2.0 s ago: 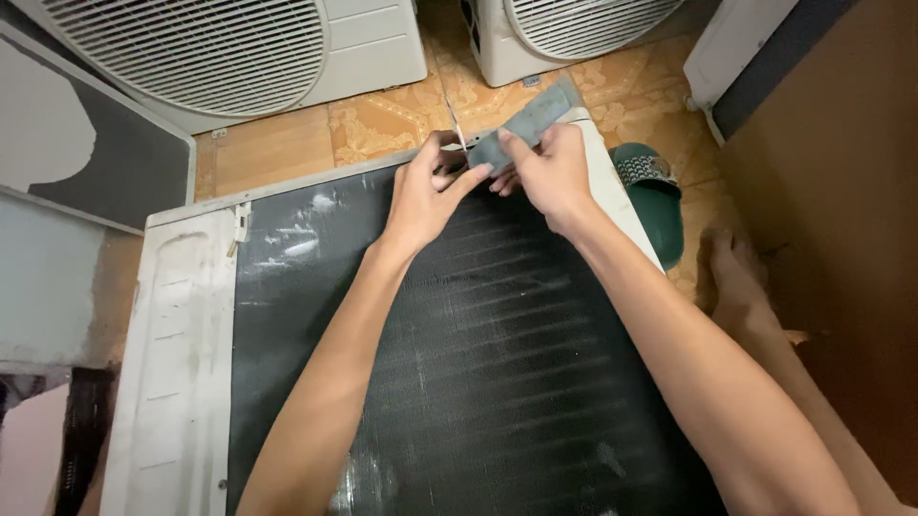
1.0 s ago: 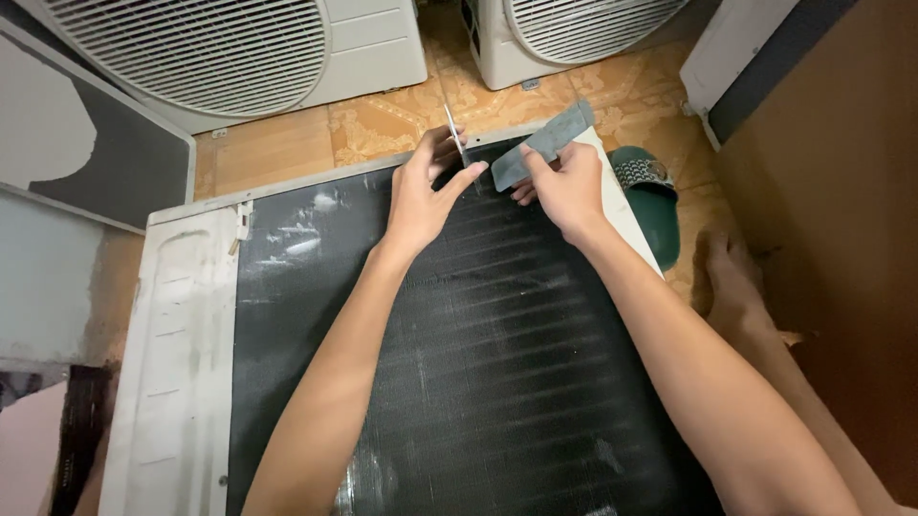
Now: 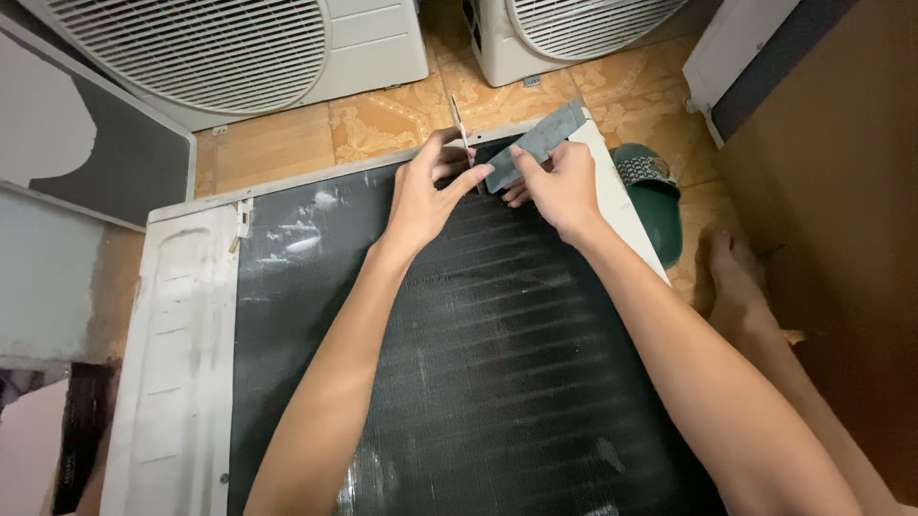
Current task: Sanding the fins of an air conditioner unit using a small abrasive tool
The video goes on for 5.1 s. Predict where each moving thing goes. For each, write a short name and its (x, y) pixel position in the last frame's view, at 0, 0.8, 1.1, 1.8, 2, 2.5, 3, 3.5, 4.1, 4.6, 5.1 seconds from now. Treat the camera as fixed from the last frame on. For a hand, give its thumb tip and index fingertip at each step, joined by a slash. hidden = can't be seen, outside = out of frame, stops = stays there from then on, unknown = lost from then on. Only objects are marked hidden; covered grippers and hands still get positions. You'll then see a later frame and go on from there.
gray rectangular metal strip: (535, 145) (525, 150) (521, 145) (521, 145) (526, 146) (563, 142) (553, 147) (539, 161) (530, 162) stops
left hand: (489, 169)/(471, 132) (488, 173)/(472, 134) (488, 173)/(473, 132) (488, 173)/(472, 140) (487, 175)/(469, 139) (482, 163)/(456, 127) (477, 168)/(459, 137) (486, 179)/(472, 145) stops
right hand: (505, 151)/(516, 186) (497, 158)/(507, 191) (503, 159)/(506, 185) (503, 159)/(496, 191) (511, 150)/(503, 168) (550, 142)/(553, 156) (539, 150)/(545, 167) (513, 159)/(537, 180) (502, 170)/(516, 197) stops

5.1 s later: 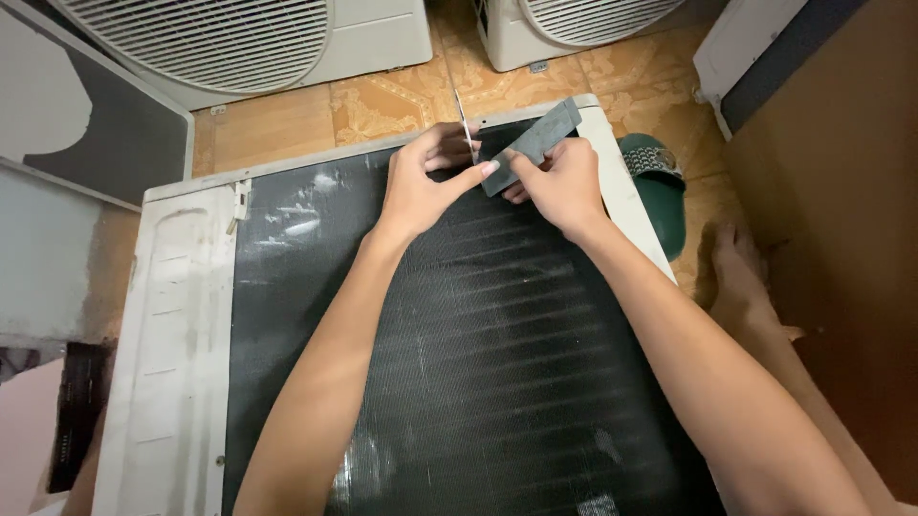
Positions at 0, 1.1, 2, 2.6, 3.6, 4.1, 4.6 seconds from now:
gray rectangular metal strip: (531, 146) (578, 125) (562, 134) stops
left hand: (491, 168)/(478, 131) (492, 156)/(473, 113) (485, 146)/(462, 113) (475, 136)/(456, 117) (485, 139)/(464, 125) (484, 146)/(460, 115) (491, 158)/(466, 122)
right hand: (508, 153)/(517, 187) (564, 122)/(578, 138) (547, 135)/(548, 159) (543, 140)/(543, 163) (530, 152)/(542, 167) (531, 154)/(542, 179) (530, 155)/(542, 176)

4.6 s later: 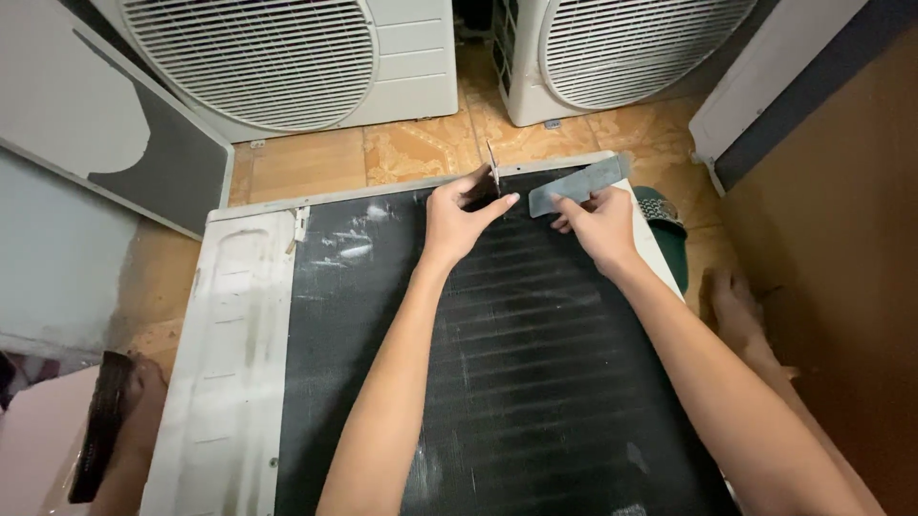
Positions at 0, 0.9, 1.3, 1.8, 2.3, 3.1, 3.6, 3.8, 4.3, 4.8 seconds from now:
gray rectangular metal strip: (578, 185) (576, 185) (577, 185) (577, 187) (575, 187) (582, 183) (625, 160) (609, 173) (619, 162) (587, 171)
right hand: (550, 200)/(560, 219) (555, 200)/(561, 224) (553, 200)/(562, 221) (552, 200)/(559, 224) (550, 201)/(558, 221) (558, 191)/(564, 205) (594, 167)/(595, 184) (587, 177)/(599, 192) (589, 171)/(593, 198) (565, 176)/(579, 201)

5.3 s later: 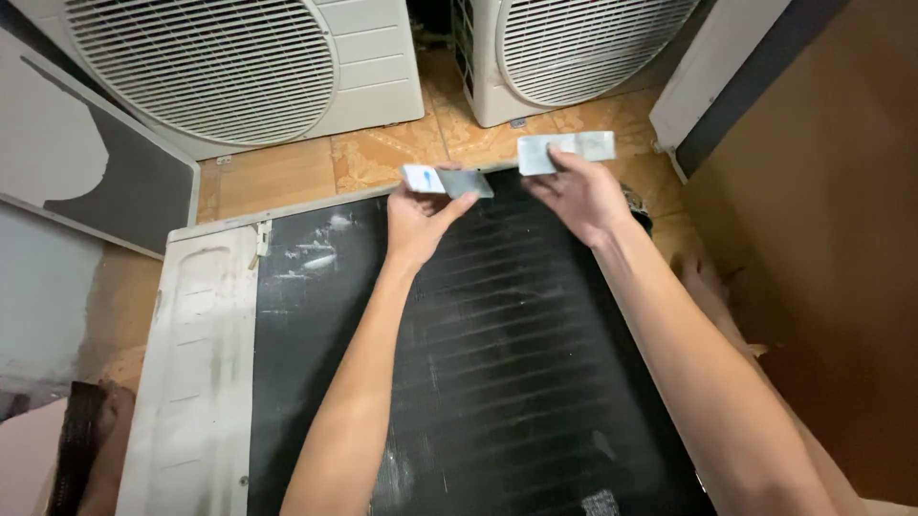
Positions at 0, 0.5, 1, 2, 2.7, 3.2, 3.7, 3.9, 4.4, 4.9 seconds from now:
gray rectangular metal strip: (567, 151) (591, 143) (632, 147) stops
thin gray blade with white and blue label: (448, 182) (535, 152) (572, 139) stops
left hand: (481, 195)/(455, 169) (551, 210)/(512, 166) (582, 285)/(578, 252) (573, 277)/(567, 239) (565, 264)/(547, 226) (561, 266)/(552, 238) (560, 265)/(553, 238) (558, 265)/(549, 235) (560, 264)/(551, 238) (555, 263)/(544, 234)
right hand: (551, 143)/(552, 153) (579, 137)/(575, 147) (618, 134)/(614, 143) stops

